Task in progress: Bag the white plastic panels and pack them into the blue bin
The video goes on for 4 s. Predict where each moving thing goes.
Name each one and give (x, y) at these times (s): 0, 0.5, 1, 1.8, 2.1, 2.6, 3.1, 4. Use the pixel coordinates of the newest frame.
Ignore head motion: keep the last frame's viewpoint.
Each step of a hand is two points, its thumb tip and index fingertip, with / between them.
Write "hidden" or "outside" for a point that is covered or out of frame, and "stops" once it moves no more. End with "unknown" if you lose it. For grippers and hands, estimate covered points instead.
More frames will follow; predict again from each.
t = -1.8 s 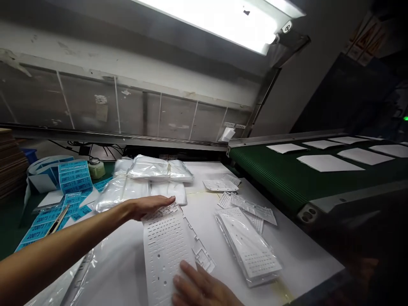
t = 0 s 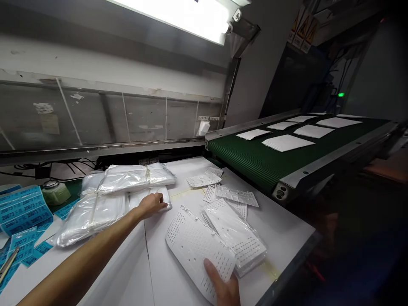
white perforated plastic panel: (199, 250) (198, 252) (200, 251) (183, 247) (187, 251) (189, 259) (193, 268) (175, 248)
clear plastic bag: hidden (153, 200) (152, 201) (169, 248) (171, 257) (211, 266) (190, 263) (175, 243)
left hand: (166, 203)/(162, 203) (165, 200)/(163, 198) (158, 186)/(158, 189) (185, 254)/(179, 265) (177, 259)/(169, 265) (177, 218)/(176, 210) (178, 210)/(178, 208) (169, 220)/(172, 212)
right hand: (210, 259)/(220, 248) (211, 259)/(218, 248) (213, 259)/(219, 248) (184, 269)/(186, 258) (196, 258)/(191, 255) unknown

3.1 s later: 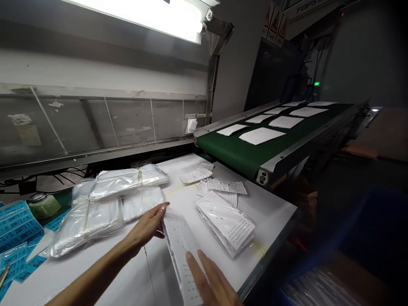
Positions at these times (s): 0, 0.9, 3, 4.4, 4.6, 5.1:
white perforated plastic panel: (185, 255) (168, 240) (171, 255) (186, 250) (204, 224) (225, 214)
clear plastic bag: (182, 251) (167, 235) (171, 246) (186, 244) (202, 220) (223, 212)
left hand: (168, 205)/(169, 204) (160, 215)/(163, 208) (167, 264)/(170, 260) (179, 222)/(189, 225) (195, 206)/(200, 208) unknown
right hand: (191, 284)/(188, 258) (181, 299)/(172, 293) (179, 275)/(193, 234) (216, 233)/(208, 225) (222, 206)/(217, 203) (228, 202)/(230, 201)

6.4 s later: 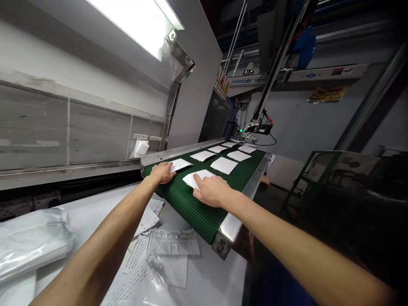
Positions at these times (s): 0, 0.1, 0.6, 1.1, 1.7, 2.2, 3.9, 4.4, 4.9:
white perforated plastic panel: (199, 178) (205, 171) hidden hidden hidden hidden hidden hidden hidden
left hand: (177, 170)/(175, 165) (175, 164)/(173, 161) (53, 259)/(75, 278) unknown
right hand: (197, 188)/(198, 179) (207, 181)/(206, 172) (214, 283)/(175, 247) unknown

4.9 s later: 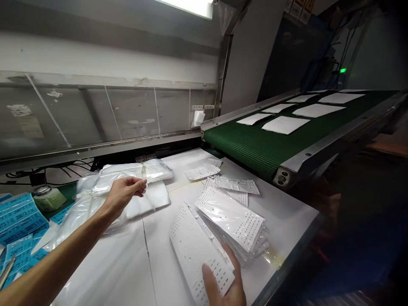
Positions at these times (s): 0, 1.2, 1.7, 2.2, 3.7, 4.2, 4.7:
white plastic panel with clips: (207, 231) (174, 236) hidden hidden hidden hidden hidden
white perforated plastic panel: (200, 254) (170, 250) (215, 263) (168, 273) (153, 251) (156, 255) (157, 252)
clear plastic bag: (147, 192) (150, 257) (201, 254) (162, 260) (152, 243) (155, 245) (157, 244)
left hand: (149, 183)/(146, 188) (154, 262)/(141, 279) (154, 223)/(156, 224) (140, 229)/(147, 223) (135, 234)/(136, 211) (138, 244)/(142, 222) (147, 235)/(151, 220)
right hand: (207, 258)/(218, 244) (181, 265)/(185, 237) (233, 287)/(246, 257) unknown

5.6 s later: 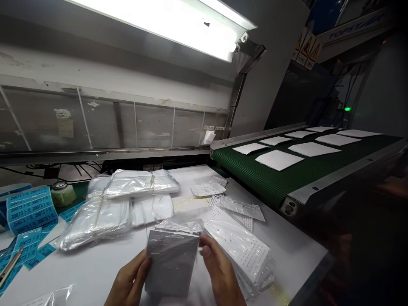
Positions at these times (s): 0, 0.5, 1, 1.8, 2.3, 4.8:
white perforated plastic panel: (171, 263) (175, 260) (175, 276) (180, 273) (204, 240) (222, 258)
clear plastic bag: (172, 256) (176, 253) (175, 269) (182, 268) (202, 235) (220, 252)
stack of bagged white panels: (250, 273) (250, 273) (250, 273) (250, 273) (273, 281) (230, 290)
left hand: (152, 257)/(161, 247) (167, 248)/(174, 226) (164, 280)/(163, 247) (180, 257)/(189, 265) (213, 241)/(206, 231) (215, 236)/(211, 238)
right hand: (202, 247)/(196, 240) (182, 274)/(184, 255) (180, 287)/(180, 269) (193, 305)/(196, 303) (250, 236)/(234, 227) (232, 242)/(225, 241)

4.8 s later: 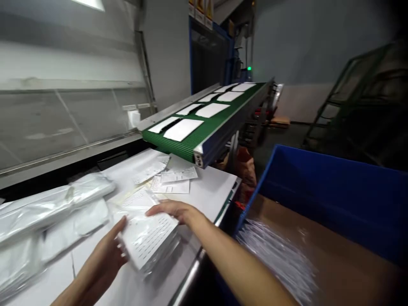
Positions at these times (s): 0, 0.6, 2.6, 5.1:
white perforated plastic panel: (148, 231) (160, 210) stops
clear plastic bag: (146, 228) (158, 209) stops
white plastic panel with clips: (164, 124) (164, 124) (120, 159) hidden
white perforated plastic panel: (183, 129) (183, 129) (146, 227) hidden
stack of bagged white panels: (155, 253) (155, 224) stops
left hand: (130, 219)/(136, 220) (120, 207)/(119, 215) (91, 184)/(97, 168) (81, 213)/(82, 213)
right hand: (147, 214)/(147, 216) (143, 165)/(151, 153) (178, 206)/(182, 199) unknown

